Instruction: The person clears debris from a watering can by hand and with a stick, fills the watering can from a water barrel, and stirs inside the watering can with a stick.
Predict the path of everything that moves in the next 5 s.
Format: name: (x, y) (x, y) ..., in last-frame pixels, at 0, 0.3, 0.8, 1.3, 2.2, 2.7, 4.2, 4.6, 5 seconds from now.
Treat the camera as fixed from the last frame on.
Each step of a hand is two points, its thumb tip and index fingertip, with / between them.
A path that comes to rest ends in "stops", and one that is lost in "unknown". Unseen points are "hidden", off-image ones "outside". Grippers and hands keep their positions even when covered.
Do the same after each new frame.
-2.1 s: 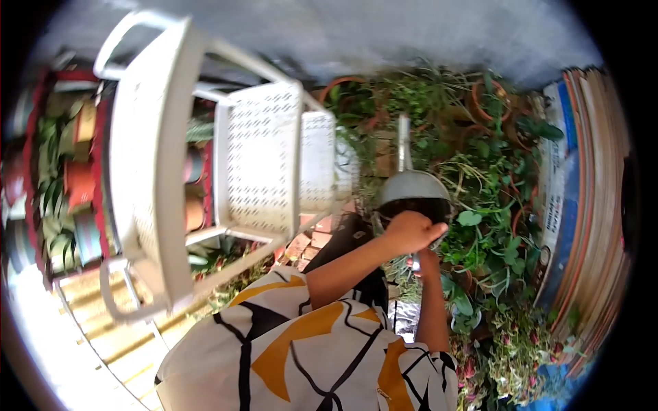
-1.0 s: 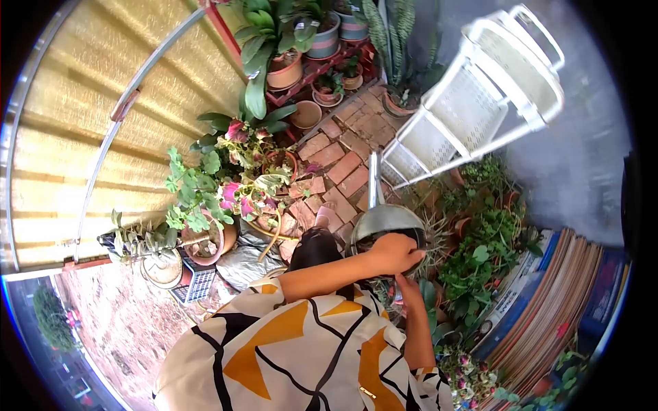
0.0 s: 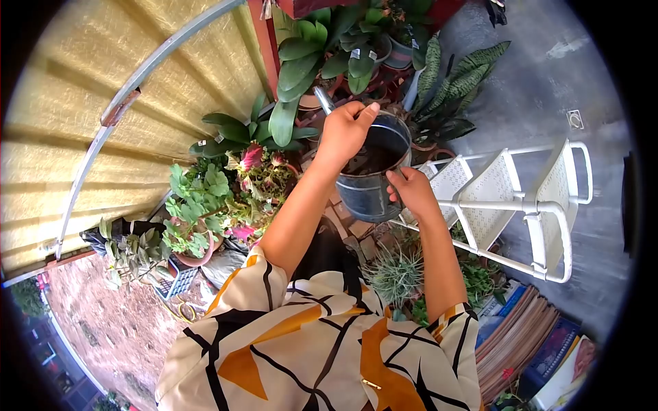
metal watering can: (372, 166) (370, 160) (370, 159) (380, 157) (375, 206) (378, 242) (313, 176) (314, 177) (316, 185)
left hand: (375, 107)/(367, 125) (366, 100)/(357, 120) (373, 102)/(366, 121) (380, 104)/(373, 120) (429, 224)/(417, 225) (396, 246)/(386, 248) (285, 166)/(287, 173) (289, 163)/(290, 170) (323, 188)/(320, 194)
right hand: (389, 173)/(390, 179) (386, 162)/(390, 171) (390, 163)/(393, 170) (390, 165)/(394, 175) (384, 259)/(387, 257) (381, 277)/(382, 275) (315, 193)/(321, 188) (315, 195)/(323, 192) (331, 211)/(338, 208)

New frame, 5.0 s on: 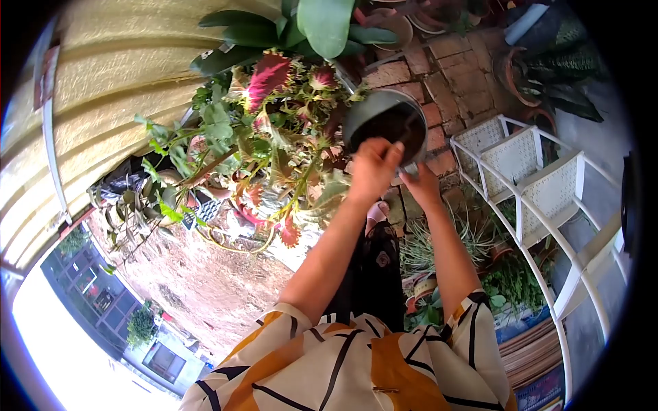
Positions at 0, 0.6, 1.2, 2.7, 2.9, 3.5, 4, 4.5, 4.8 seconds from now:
metal watering can: (385, 130) (417, 279) (338, 344) (178, 230) (175, 226) (178, 240) (176, 249) (176, 253) (172, 260)
left hand: (399, 147)/(391, 155) (429, 337)/(422, 330) (343, 410)/(338, 404) (233, 216)/(236, 208) (225, 208)/(227, 197) (219, 203)/(225, 194) (225, 207)/(227, 195) (219, 203)/(221, 191) (221, 208)/(222, 194)
right hand: (402, 174)/(413, 168) (428, 305)/(432, 303) (389, 361)/(396, 356) (181, 277)/(188, 278) (174, 263)/(179, 263) (170, 277)/(177, 279) (161, 280)/(168, 282) (157, 279)/(168, 282) (153, 285)/(166, 288)

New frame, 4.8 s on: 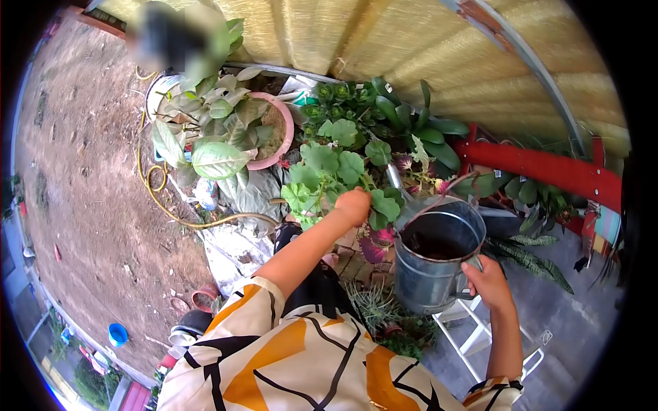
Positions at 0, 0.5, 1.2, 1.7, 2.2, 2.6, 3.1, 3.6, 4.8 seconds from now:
metal watering can: (439, 252) (439, 243) (440, 237) (443, 277) (416, 336) (374, 342) (322, 315) (321, 258) (356, 293)
left hand: (359, 210)/(364, 201) (356, 217)/(357, 208) (357, 210)/(359, 202) (375, 234)/(381, 218) (304, 327)/(296, 330) outside outside (191, 402)/(194, 397) (246, 351)/(252, 356)
right hand: (465, 265)/(465, 269) (467, 257)/(466, 260) (465, 257)/(465, 260) (475, 317)/(472, 318) (435, 365)/(438, 360) (396, 359)/(398, 355) (341, 327)/(346, 326) (334, 248)/(336, 251) (375, 294)/(378, 295)

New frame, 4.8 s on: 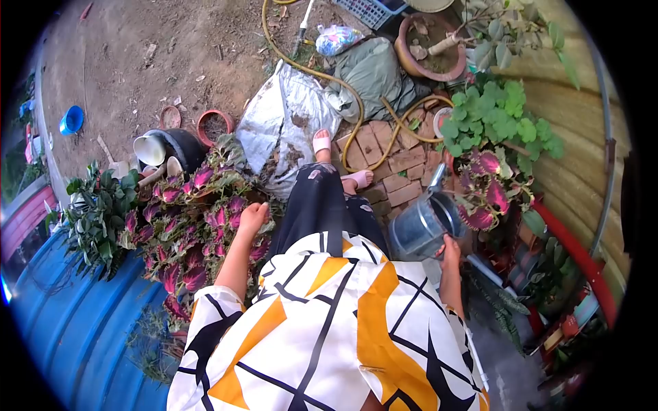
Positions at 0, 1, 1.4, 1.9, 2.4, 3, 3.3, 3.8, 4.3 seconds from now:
metal watering can: (426, 224) (443, 153) (448, 146) (342, 46) outside (186, 45) (202, 70) (199, 52) (203, 43)
colorful plastic bag: (337, 40) (337, 40) (337, 40) (337, 40) (337, 40) (337, 40) (337, 40) outside outside
left hand: (266, 203)/(264, 215) (274, 224)/(279, 233) (288, 215)/(292, 221) (280, 99)/(264, 92) (154, 10)/(159, 16) (148, 55)/(150, 59) (155, 73)/(158, 76) (154, 64)/(158, 67) (157, 56)/(159, 61)
right hand: (445, 236)/(444, 238) (460, 164)/(460, 170) (456, 152)/(460, 156) (371, 75)/(385, 67) (210, 1)/outside (322, 43)/(327, 49) (341, 37)/(350, 48) outside outside

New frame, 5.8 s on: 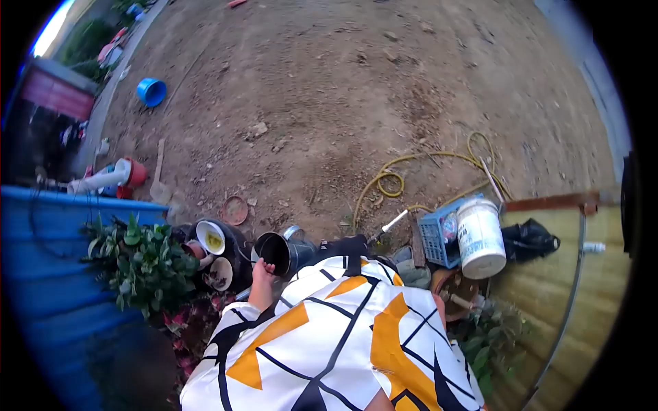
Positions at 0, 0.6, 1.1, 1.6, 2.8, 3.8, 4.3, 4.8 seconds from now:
metal watering can: (283, 254) (258, 254) (271, 251) (327, 215) (227, 96) (200, 31) (191, 16) (184, 8)
left hand: (261, 258)/(263, 262) (250, 258)/(255, 258) (269, 257)/(274, 255) (321, 249)/(323, 244) (194, 114)/(207, 108) (183, 39)/(188, 36) (184, 19)/(186, 16) (178, 10)/(179, 9)
right hand: (430, 293)/(431, 289) (382, 184)/(383, 181) (367, 109)/(366, 110) (386, 68)/(388, 70) (358, 44)/(359, 47) outside outside outside

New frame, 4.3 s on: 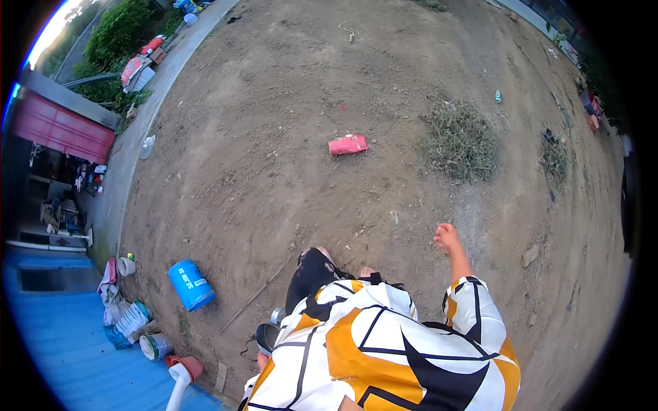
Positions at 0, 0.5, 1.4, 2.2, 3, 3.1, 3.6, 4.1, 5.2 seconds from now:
metal watering can: (270, 334) (238, 206) (235, 82) (267, 11) (268, 11) (268, 8) outside outside outside
left hand: (258, 350)/(263, 355) (223, 211)/(224, 215) (228, 83)/(229, 85) (248, 17)/(251, 16) (263, 11)/(264, 10) (262, 8)/(264, 8) outside outside outside
right hand: (438, 231)/(438, 228) (386, 200)/(384, 202) (366, 43)/(369, 45) (370, 24)/(370, 26) outside outside outside outside outside

